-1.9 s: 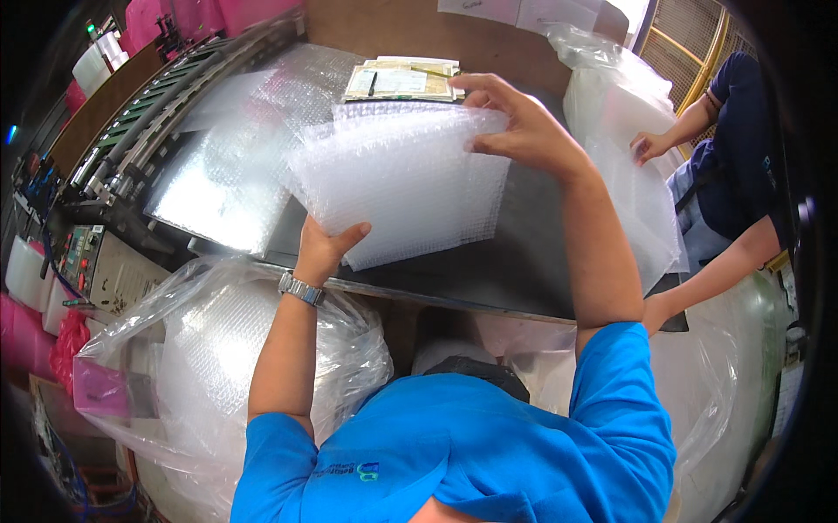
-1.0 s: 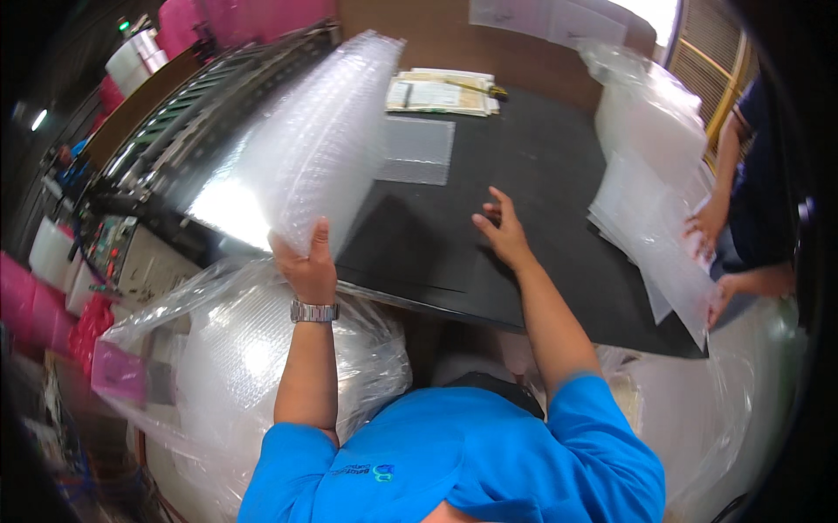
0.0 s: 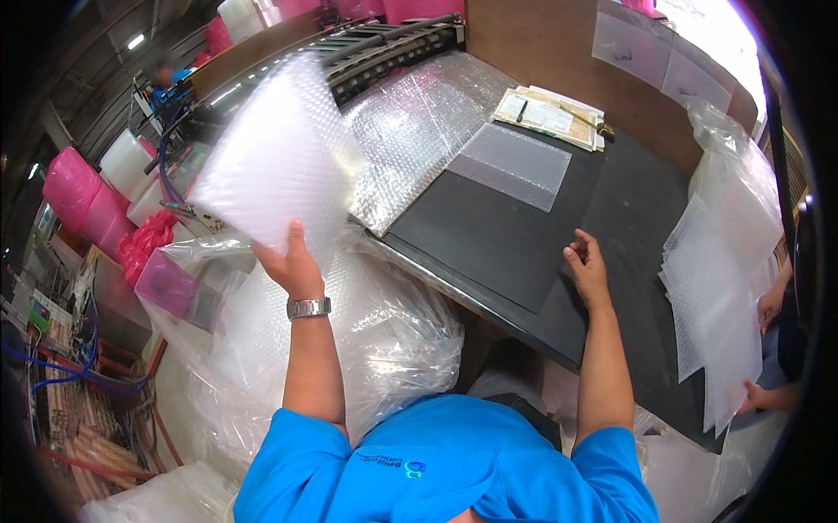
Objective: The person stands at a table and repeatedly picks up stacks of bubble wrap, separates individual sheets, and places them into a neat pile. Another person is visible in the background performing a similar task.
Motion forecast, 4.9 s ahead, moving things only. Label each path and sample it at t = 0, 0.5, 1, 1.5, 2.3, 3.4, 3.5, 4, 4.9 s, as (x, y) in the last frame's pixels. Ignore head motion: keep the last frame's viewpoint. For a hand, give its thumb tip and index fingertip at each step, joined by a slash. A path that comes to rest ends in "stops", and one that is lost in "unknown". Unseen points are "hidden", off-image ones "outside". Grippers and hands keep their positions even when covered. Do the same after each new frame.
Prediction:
stack of bubble wrap sheets: (278, 157) (318, 167) (327, 165) (352, 173) (436, 206) (459, 237) (485, 270) (609, 502) (592, 493)
single bubble wrap sheet: hidden hidden hidden hidden hidden (396, 203) (425, 236) (365, 271) (302, 324)
left hand: (291, 220)/(265, 217) (293, 225)/(317, 211) (305, 222)/(327, 209) (324, 233)/(349, 217) (380, 253)/(421, 243) (360, 304)/(381, 257) (347, 298)/(370, 268) (278, 287)/(291, 287) (322, 323)/(298, 302)
right hand: (565, 250)/(575, 233) (566, 249)/(575, 232) (566, 250)/(575, 233) (552, 251)/(553, 237) (509, 220)/(500, 205) (546, 286)/(529, 259) (576, 323)/(561, 300) outside (579, 482)/(585, 470)

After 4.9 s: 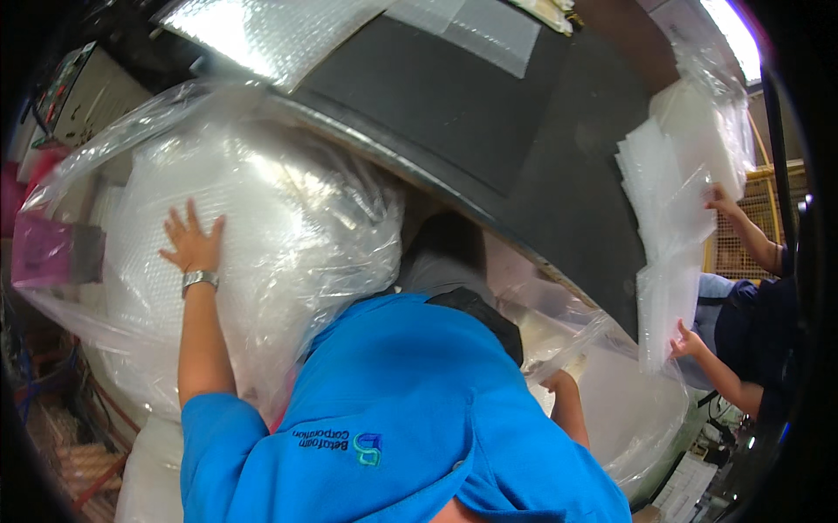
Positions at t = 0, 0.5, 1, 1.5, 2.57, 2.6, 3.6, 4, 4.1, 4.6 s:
stack of bubble wrap sheets: (540, 386) (563, 371) hidden hidden hidden hidden hidden hidden hidden hidden
single bubble wrap sheet: (190, 248) (192, 210) stops
stack of bubble wrap sheets: (478, 26) (478, 26) (478, 26) (478, 26) outside (455, 0) (495, 13) (538, 62) (552, 68) (606, 87)
left hand: (220, 218)/(188, 200) (217, 208)/(185, 190) (191, 192)/(165, 180) (337, 42)/(321, 14) (382, 25)/(373, 8) (382, 23)/(373, 5) (397, 24)/outside (440, 66)/(400, 17) (447, 64)/(410, 18) (495, 80)/outside
right hand: (527, 374)/(529, 360) (574, 376)/(572, 372) (557, 84)/(568, 84) (501, 54)/(525, 55) (511, 59)/(513, 47) (512, 57)/(515, 48) (552, 74)/(558, 50) (573, 122)/(594, 87) (581, 130)/(602, 95) (637, 147)/(656, 112)

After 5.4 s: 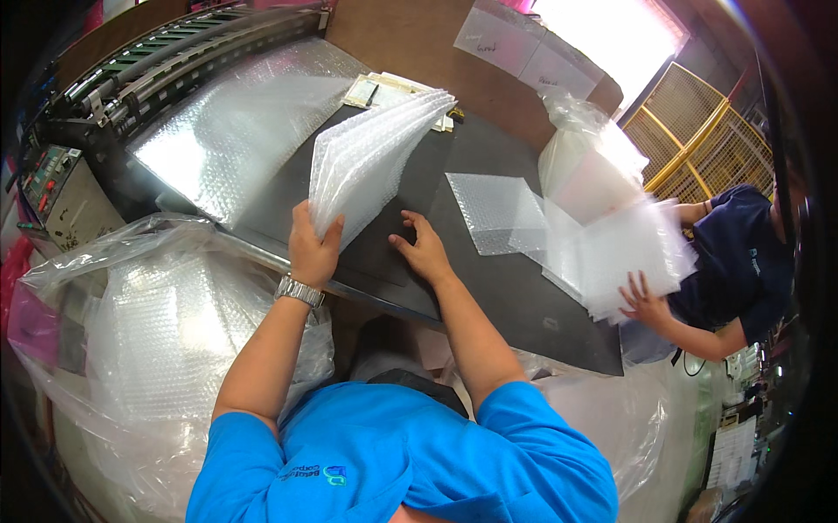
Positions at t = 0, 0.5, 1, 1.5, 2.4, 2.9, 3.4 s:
stack of bubble wrap sheets: (367, 160) (369, 158) (310, 135) (325, 129) (538, 374) (510, 449) (501, 398)
left hand: (341, 216)/(314, 202) (340, 217)/(315, 201) (284, 179)/(288, 175) (284, 165)/(301, 165) (371, 241)/(364, 233) (364, 248)/(359, 236) (334, 218)/(327, 203)
right hand: (392, 239)/(405, 214) (393, 241)/(400, 222) (397, 241)/(399, 226) (397, 240)/(399, 226) (567, 405)/(564, 391) (538, 473)/(552, 473) (463, 297)/(458, 274)

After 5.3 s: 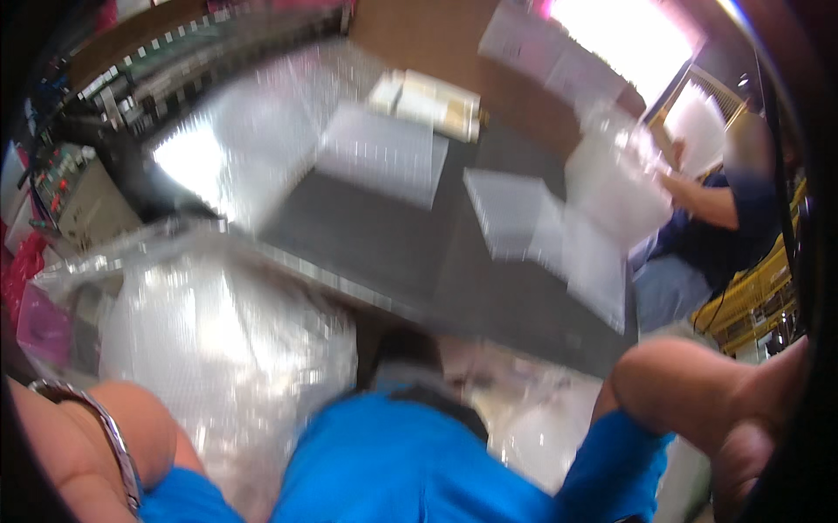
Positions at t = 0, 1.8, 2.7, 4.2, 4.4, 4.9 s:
stack of bubble wrap sheets: (382, 150) (382, 150) (382, 150) (408, 156) (407, 160) (400, 169)
left hand: outside (364, 246)/(360, 234) (373, 197)/(366, 177) (400, 176)/(396, 164) (375, 157)/(368, 147) (364, 150)/(358, 143)

